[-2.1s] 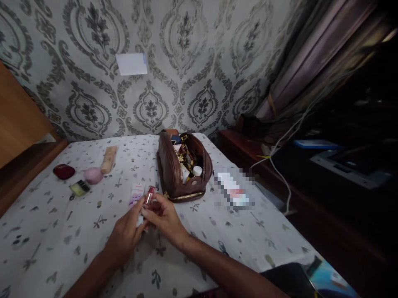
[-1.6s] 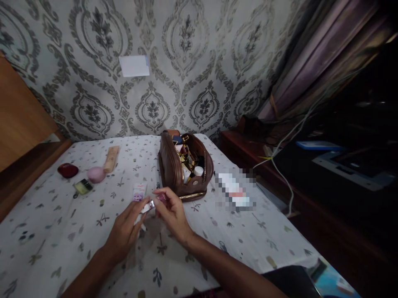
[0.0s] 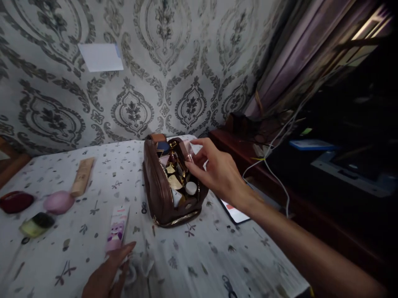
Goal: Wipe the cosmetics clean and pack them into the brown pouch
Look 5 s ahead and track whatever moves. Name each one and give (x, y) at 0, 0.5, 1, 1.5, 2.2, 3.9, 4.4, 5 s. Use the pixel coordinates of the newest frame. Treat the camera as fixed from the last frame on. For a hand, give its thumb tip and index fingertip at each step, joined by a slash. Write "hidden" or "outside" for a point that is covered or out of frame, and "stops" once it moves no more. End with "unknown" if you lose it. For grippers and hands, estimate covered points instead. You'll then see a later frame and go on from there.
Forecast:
white wipe: (131, 272) (130, 277) (129, 283) (126, 285) (105, 270) hidden (37, 228) (67, 254)
jar with rounded pink lid: (59, 203) (59, 203) (59, 203) (59, 203) (59, 203) (59, 203) (59, 202) (86, 218)
right hand: (187, 161)/(188, 146) (176, 155)/(174, 155) (174, 153)/(174, 155) (173, 152)/(174, 153) (130, 264)/(145, 273) (108, 267)/(110, 279) (109, 270)/(109, 280) (106, 261)/(111, 220)

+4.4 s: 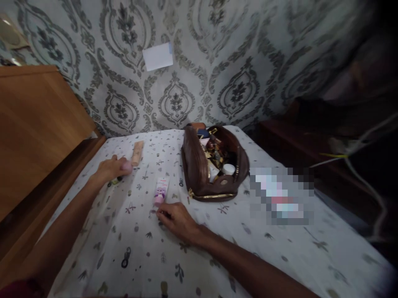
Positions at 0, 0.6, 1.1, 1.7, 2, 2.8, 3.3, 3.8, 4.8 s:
white wipe: (117, 179) (138, 191) (150, 201) (166, 213) (160, 207) (158, 212) (151, 198) (172, 212) (151, 213)
jar with rounded pink lid: (127, 166) (149, 176) (171, 199) (173, 208) (169, 207) (167, 208) (170, 207) (176, 216) (168, 211)
left hand: (130, 169)/(125, 164) (150, 172)/(146, 169) unknown
right hand: (158, 214)/(158, 221) (158, 205)/(161, 182) (161, 208)/(169, 189) (166, 216)/(166, 202) (159, 220)/(164, 194) (157, 223)/(163, 192) (162, 217)/(168, 197) (171, 220)/(168, 203) (170, 224)/(169, 201)

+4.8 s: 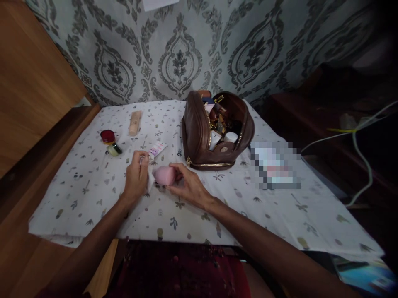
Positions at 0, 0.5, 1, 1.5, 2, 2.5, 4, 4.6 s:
white wipe: (149, 176) (169, 177) (168, 184) (161, 194) (163, 187) (155, 182) (164, 186) (153, 177)
jar with rounded pink lid: (165, 175) (175, 176) (173, 175) (168, 179) (172, 180) (164, 185) hidden (162, 189)
left hand: (148, 158)/(150, 157) (159, 184)/(173, 169) (162, 188)/(173, 181) (148, 195)/(167, 188) (167, 190)/(171, 173) (164, 197)/(162, 170) (164, 187)/(160, 191) (154, 176)/(152, 174)
right hand: (167, 187)/(167, 167) (168, 184)/(168, 167) (170, 182)/(169, 167) (166, 188)/(164, 166) (167, 192)/(166, 161) (163, 198)/(164, 175) (169, 193)/(162, 168) (160, 202)/(162, 170)

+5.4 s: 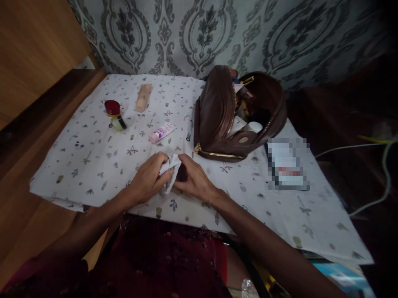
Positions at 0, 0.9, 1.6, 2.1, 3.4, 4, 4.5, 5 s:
white wipe: (170, 171) (170, 169) (149, 170) (163, 172) (157, 182) (164, 172) (166, 157) (157, 172)
jar with rounded pink lid: (179, 173) (178, 176) (162, 182) (169, 180) (168, 187) (173, 180) (168, 169) (174, 160)
left hand: (170, 168)/(165, 168) (172, 174)/(174, 166) (151, 166)/(153, 171) (162, 170)/(166, 167) (170, 202)/(160, 171) (175, 201)/(166, 159) (176, 183)/(161, 162) (168, 169)/(159, 176)
right hand: (170, 179)/(171, 165) (163, 186)/(169, 172) (161, 195)/(162, 172) (161, 194)/(165, 176) (161, 196)/(161, 179) (169, 187)/(165, 175) (177, 166)/(169, 158) (176, 169)/(181, 157)

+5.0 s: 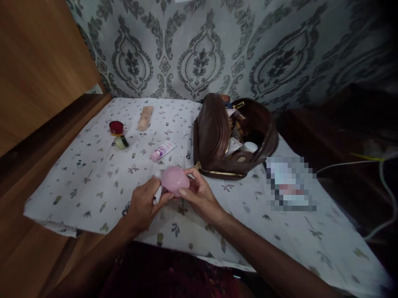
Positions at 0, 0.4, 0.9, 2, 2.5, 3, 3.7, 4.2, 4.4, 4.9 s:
white wipe: (158, 193) (160, 193) (160, 183) (153, 177) (175, 203) (162, 205) (158, 184) (182, 180) (188, 173) (186, 178)
jar with rounded pink lid: (175, 180) (176, 188) (178, 182) (176, 182) (180, 191) (173, 186) (176, 180) (221, 161) (292, 109) (253, 117)
left hand: (170, 190)/(160, 196) (165, 188)/(164, 192) (168, 183)/(168, 171) (158, 178)/(158, 167) (171, 203)/(190, 190) (150, 212)/(174, 206) (163, 183)/(166, 173) (190, 175)/(177, 178) (197, 169)/(184, 171) (194, 176)/(187, 177)
right hand: (178, 190)/(182, 177) (170, 203)/(177, 182) (172, 195)/(176, 170) (173, 192)/(179, 174) (172, 197)/(170, 180) (166, 200)/(167, 175) (171, 196)/(178, 169) (218, 172)/(235, 140) (275, 123)/(303, 90) (248, 125)/(255, 116)

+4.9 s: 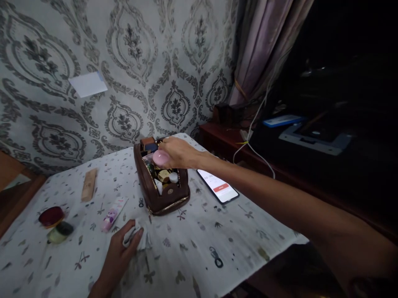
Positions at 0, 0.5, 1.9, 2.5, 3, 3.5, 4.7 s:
white wipe: (137, 236) (137, 236) (139, 236) (99, 222) (67, 217) (29, 212) (112, 242)
dark red jar with yellow band: (52, 218) (52, 218) (52, 218) (52, 218) (52, 215) (53, 211) (127, 233)
left hand: (142, 229)/(140, 233) (142, 230)/(139, 226) (142, 230)/(141, 229) (100, 216)/(102, 219) (60, 211)/(52, 210) (59, 205)/(59, 206) (113, 230)/(124, 228)
right hand: (160, 165)/(163, 156) (159, 163)/(160, 157) (159, 154)/(158, 154) (132, 239)/(134, 243) (131, 249)/(126, 255) (123, 250)/(121, 241) (122, 247)/(131, 220)

